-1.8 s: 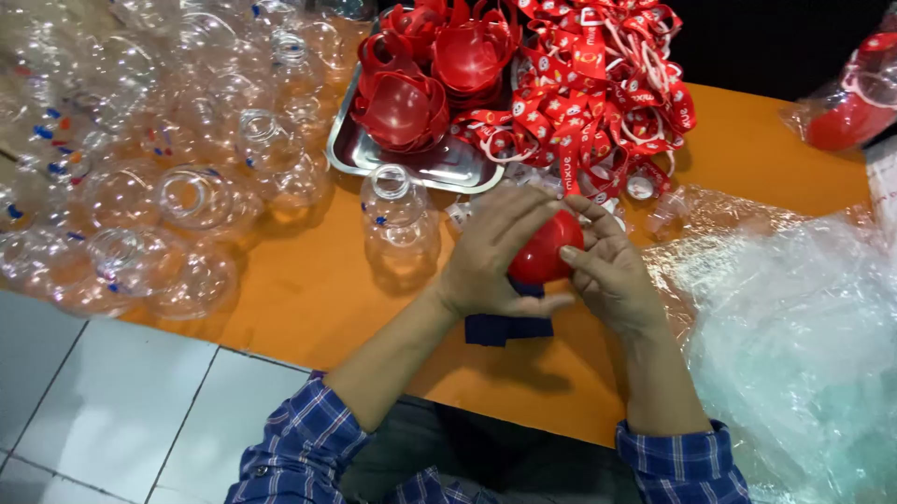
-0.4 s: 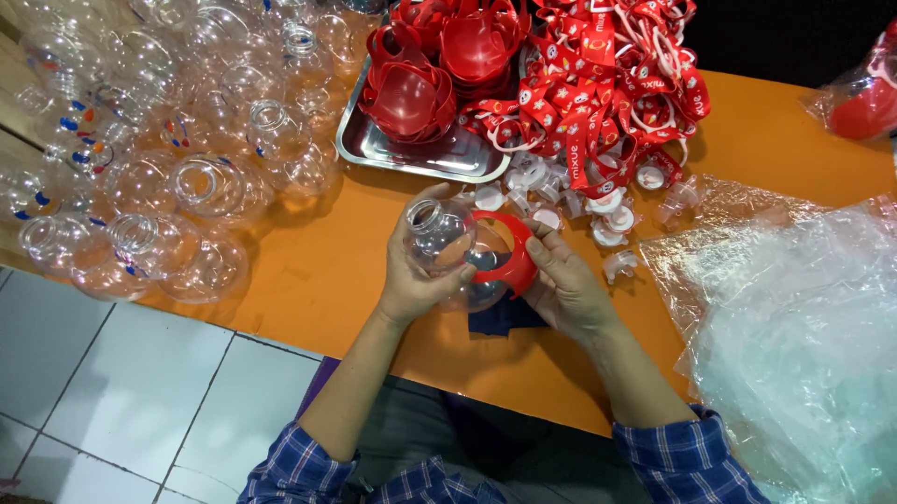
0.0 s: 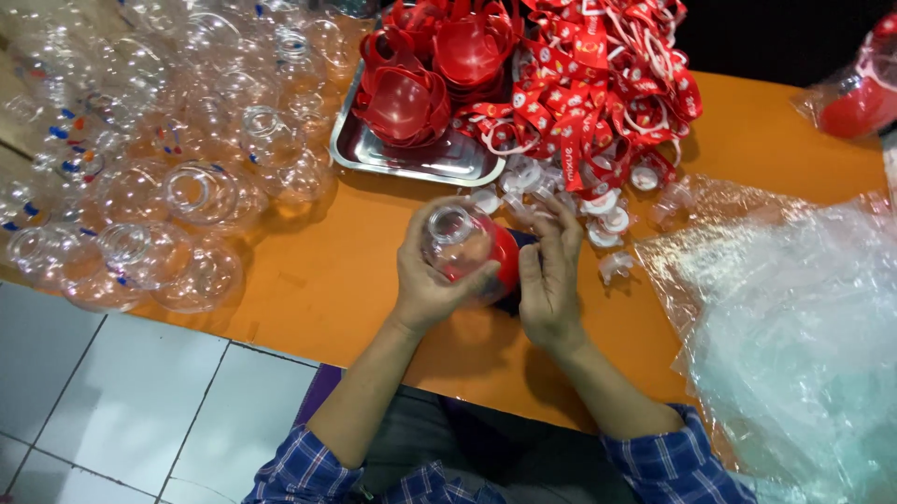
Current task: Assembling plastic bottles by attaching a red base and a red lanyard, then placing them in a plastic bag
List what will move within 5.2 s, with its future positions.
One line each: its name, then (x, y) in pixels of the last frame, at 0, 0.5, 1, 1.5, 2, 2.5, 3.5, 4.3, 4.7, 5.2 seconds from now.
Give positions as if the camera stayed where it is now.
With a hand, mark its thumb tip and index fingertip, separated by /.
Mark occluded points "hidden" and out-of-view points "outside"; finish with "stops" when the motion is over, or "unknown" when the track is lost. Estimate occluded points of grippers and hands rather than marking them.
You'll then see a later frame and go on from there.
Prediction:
clear plastic bottle: (462, 249) (494, 235) (491, 235) (489, 233) (488, 231) (467, 234) (499, 264) (525, 255) stops
red plastic base: (495, 256) (502, 247) (494, 242) (490, 237) (487, 235) (464, 238) (498, 255) (518, 245) stops
red lanyard with pink ring: (503, 133) (503, 133) (503, 133) (503, 133) (503, 133) (503, 133) (503, 133) (503, 133) (503, 133) (539, 124)
dark blue cloth: (513, 277) (513, 277) (513, 277) (513, 277) (513, 277) (522, 276) (464, 266) stops
left hand: (502, 266)/(457, 198) (489, 285)/(465, 195) (497, 288)/(469, 204) (509, 290)/(475, 206) (512, 289)/(473, 202) (494, 278)/(447, 197) (504, 308)/(498, 230) (482, 220)/(484, 200) (507, 171)/(510, 146) (528, 144)/(533, 135)
right hand: (530, 245)/(517, 210) (492, 296)/(501, 217) (506, 265)/(496, 219) (527, 242)/(518, 206) (518, 248)/(509, 213) (520, 261)/(544, 235) (558, 253)/(531, 241) (562, 232)/(555, 226) (562, 218)/(558, 208) (566, 190)/(565, 177)

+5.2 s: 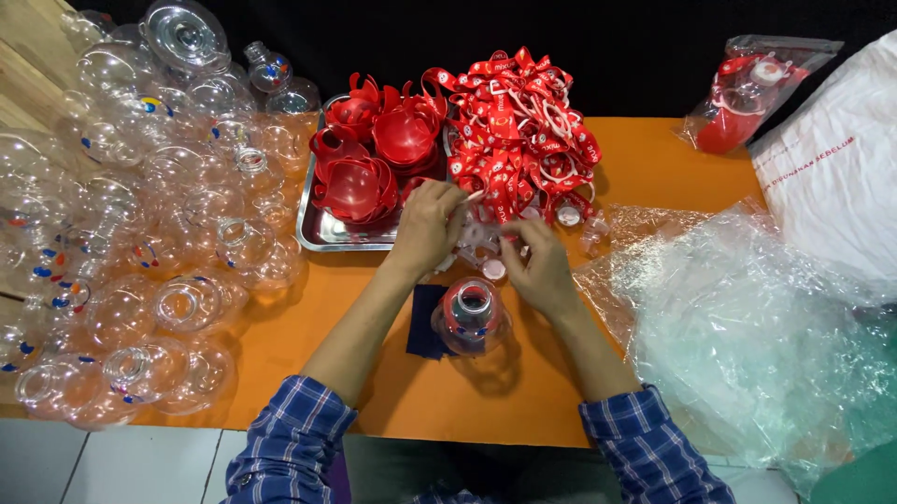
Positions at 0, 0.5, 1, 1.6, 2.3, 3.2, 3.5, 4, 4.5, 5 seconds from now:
red lanyard with pink ring: (469, 193) (536, 169) (593, 229) (607, 296) (574, 309) (542, 380) (494, 368) (476, 338) (477, 335) (478, 344)
left hand: (464, 210)/(466, 202) (537, 153)/(551, 130) (573, 173)/(583, 181) (556, 248)/(568, 264) (422, 362)/(433, 362) (467, 394)/(473, 311) (465, 367)/(467, 370) (455, 303)/(452, 304) (453, 299)/(449, 307) (451, 306)/(445, 318)
right hand: (500, 245)/(497, 234) (531, 167)/(547, 159) (646, 161)/(618, 153) (691, 236)/(676, 255) (725, 244)/(703, 263) (571, 354)/(554, 351) (531, 343)/(525, 342) (492, 305)/(500, 313) (494, 299)/(498, 309) (496, 299)/(499, 314)

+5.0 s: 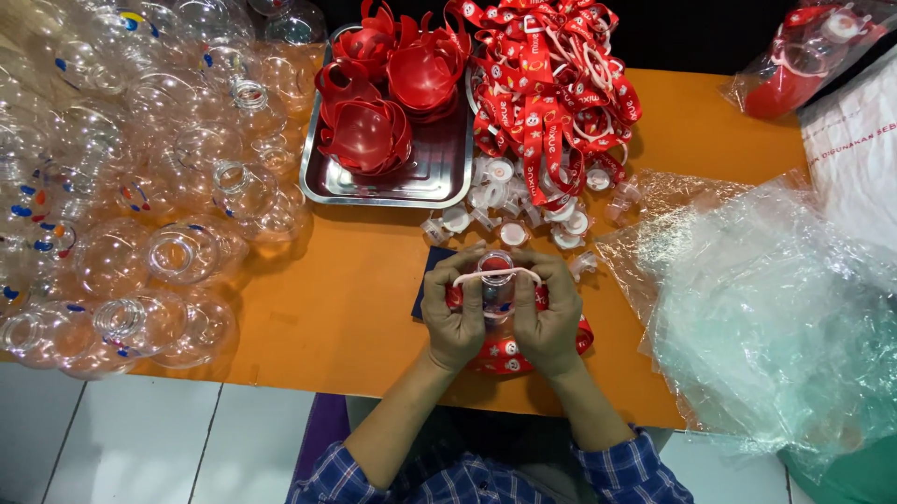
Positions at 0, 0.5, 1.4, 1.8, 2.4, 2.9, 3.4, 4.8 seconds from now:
clear plastic bottle: (495, 288) (503, 306) (517, 342) (515, 346) (515, 322) (512, 299) (521, 307) (542, 281)
red plastic base: hidden hidden (514, 333) (511, 333) (513, 314) (510, 293) (516, 306) (533, 281)
red lanyard with pink ring: (500, 319) (503, 326) (509, 344) (511, 346) (512, 331) (511, 322) (518, 325) (553, 318)
left hand: (473, 278)/(465, 289) (473, 280)/(468, 291) (475, 305)/(467, 314) (483, 309)/(475, 318) (477, 278)/(491, 283) (468, 263)/(480, 273) (543, 347)/(514, 264) (554, 316)/(535, 249)
right hand: (523, 272)/(523, 288) (534, 273)/(527, 289) (551, 307)/(541, 326) (547, 321)/(540, 338) (558, 281)/(545, 299) (570, 238)/(560, 256) (540, 273)/(535, 284) (591, 244)/(608, 229)

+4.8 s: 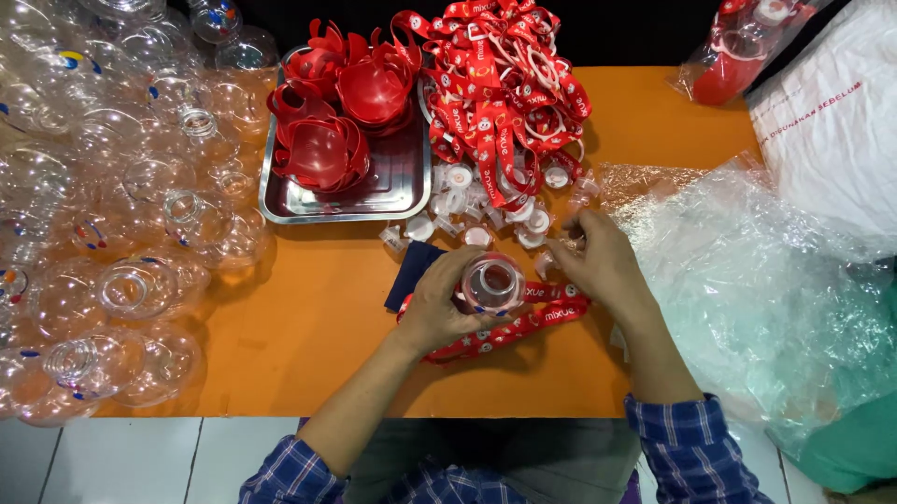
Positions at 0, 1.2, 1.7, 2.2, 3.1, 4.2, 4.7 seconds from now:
red plastic base: (488, 287) (485, 292) (479, 299) (480, 300) (484, 302) (488, 298) (495, 308)
red lanyard with pink ring: (512, 322) (507, 327) (494, 333) stops
white bottle cap: (547, 262) (520, 272) (509, 272) (506, 275) (507, 272) (509, 271) (500, 258)
left hand: (513, 320)/(488, 256) (515, 319)/(494, 256) (513, 314)/(490, 256) (515, 318)/(494, 257) (513, 315)/(493, 256) (514, 317)/(492, 261) (515, 323)/(495, 279)
right hand: (550, 245)/(565, 229) (527, 269)/(515, 260) (507, 298)/(491, 225) (494, 300)/(491, 253) (502, 293)/(500, 248) (493, 295)/(496, 209) (487, 359)/(525, 230)

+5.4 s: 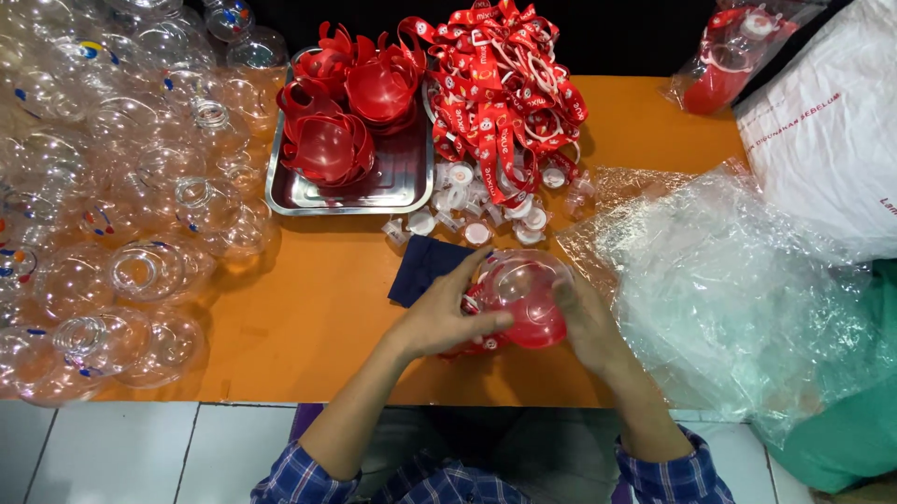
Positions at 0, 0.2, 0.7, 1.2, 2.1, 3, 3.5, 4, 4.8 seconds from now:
clear plastic bottle: (521, 291) (516, 285) (514, 262) (523, 265) (515, 264) stops
red plastic base: (533, 319) (527, 302) (515, 288) (523, 291) (515, 295) stops
red lanyard with pink ring: (474, 333) (475, 331) (489, 326) (511, 321) (460, 328) stops
clear plastic bag: hidden hidden hidden hidden hidden (614, 364) (540, 377) (429, 363) (346, 285)
left hand: (508, 319)/(494, 247) (508, 290)/(486, 248) (486, 254)/(480, 273) (488, 272)/(478, 238) (499, 343)/(510, 328) (565, 364)/(569, 309) (482, 324)/(496, 321) (362, 279)/(365, 276) (312, 357)/(316, 349)
right hand: (555, 285)/(519, 271) (563, 256)/(520, 276) (566, 245)/(540, 280) (582, 251)/(553, 258) (673, 293)/(668, 265) (728, 314)/(729, 279) (606, 331)/(588, 318) (466, 305)/(464, 286) (397, 328)/(400, 332)

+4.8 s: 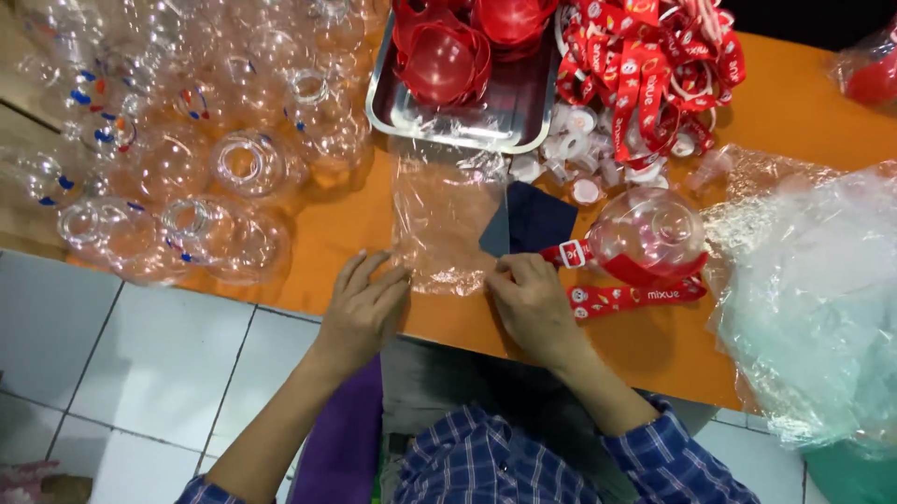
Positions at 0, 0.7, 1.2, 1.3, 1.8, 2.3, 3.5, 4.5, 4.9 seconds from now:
clear plastic bag: (448, 221) (447, 201) (448, 200) (447, 199) (444, 202) (445, 203) (449, 259) (715, 413) (708, 384)
left hand: (405, 290)/(409, 282) (398, 268)/(388, 272) (401, 271)/(377, 268) (399, 268)/(393, 271) (420, 303)/(424, 276) (405, 308)/(404, 274) (415, 347)/(410, 325) (671, 285)/(668, 294) (652, 256)/(637, 264)
right hand: (492, 277)/(494, 281) (487, 271)/(499, 275) (494, 272)/(499, 263) (482, 274)/(483, 279) (473, 301)/(458, 279) (490, 298)/(482, 276) (455, 357)/(475, 324) (757, 266)/(743, 279) (725, 228)/(725, 247)

